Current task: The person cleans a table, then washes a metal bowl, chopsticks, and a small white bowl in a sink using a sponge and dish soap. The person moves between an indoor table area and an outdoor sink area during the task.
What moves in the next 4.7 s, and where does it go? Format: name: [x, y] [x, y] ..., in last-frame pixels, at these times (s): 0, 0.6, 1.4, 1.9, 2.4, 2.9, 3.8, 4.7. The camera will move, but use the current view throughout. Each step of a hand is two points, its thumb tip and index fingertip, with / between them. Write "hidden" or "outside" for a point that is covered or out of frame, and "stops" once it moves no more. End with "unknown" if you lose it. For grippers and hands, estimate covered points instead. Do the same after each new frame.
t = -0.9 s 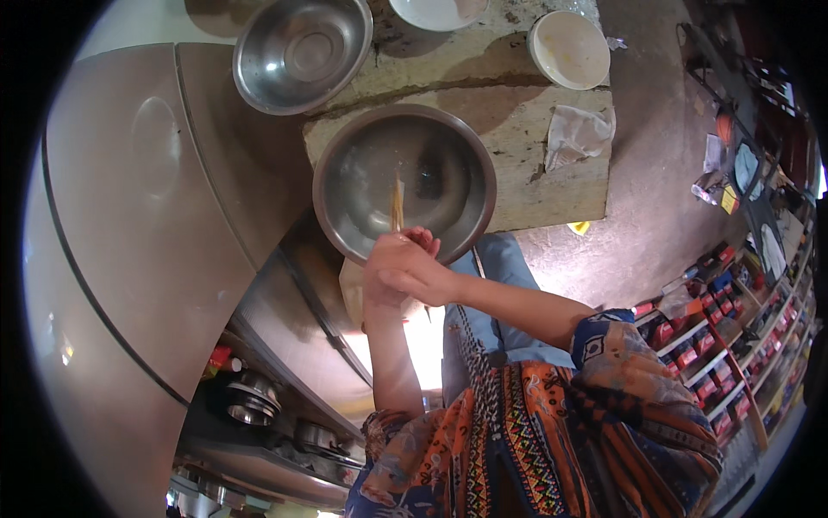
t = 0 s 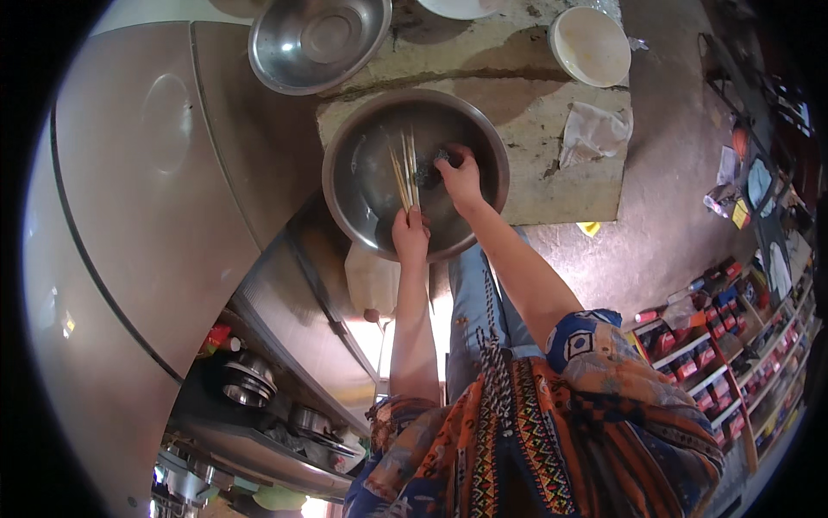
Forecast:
bunch of chopsticks: [408, 185] [420, 195] [426, 225] [406, 198] [407, 182] [413, 187] [406, 203] [407, 197]
dark scouring sponge: [444, 158] [415, 166] [427, 145] [427, 153] [411, 198] [416, 202] [435, 168] [402, 210]
left hand: [413, 208]/[422, 213] [424, 222]/[433, 236] [428, 254]/[439, 267] [415, 207]/[425, 215] [410, 206]/[419, 208] [414, 220]/[423, 229] [418, 213]/[428, 225] [419, 235]/[424, 251]
right hand: [438, 161]/[449, 146] [414, 163]/[408, 183] [426, 140]/[423, 158] [435, 174]/[424, 149] [408, 186]/[414, 184] [412, 189]/[403, 197] [437, 155]/[445, 160] [402, 200]/[409, 205]

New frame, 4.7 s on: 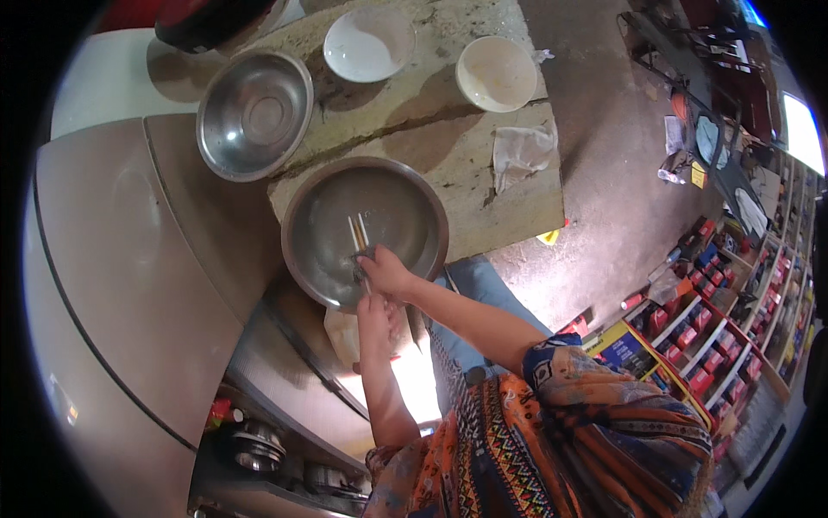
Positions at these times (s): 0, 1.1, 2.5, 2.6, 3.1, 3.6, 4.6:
bunch of chopsticks: [362, 253] [451, 171] [469, 172] stops
dark scouring sponge: [364, 263] [391, 233] [368, 229] [362, 242] [357, 240] [370, 234] [362, 243]
small cream-white bowl: [497, 74] [498, 76] [342, 231] [345, 229] [348, 222] [345, 229] [353, 222]
left hand: [379, 285]/[387, 297] [470, 200]/[462, 203] [359, 250]/[329, 251] [350, 249]/[335, 246] [343, 238]/[339, 237] [321, 227]/[327, 234] [336, 225]/[338, 227]
right hand: [360, 255]/[368, 258] [511, 102]/[520, 94] [373, 238]/[365, 219] [371, 249]/[356, 233] [365, 261]/[351, 247] [381, 254]/[370, 244] [372, 255]/[364, 246]

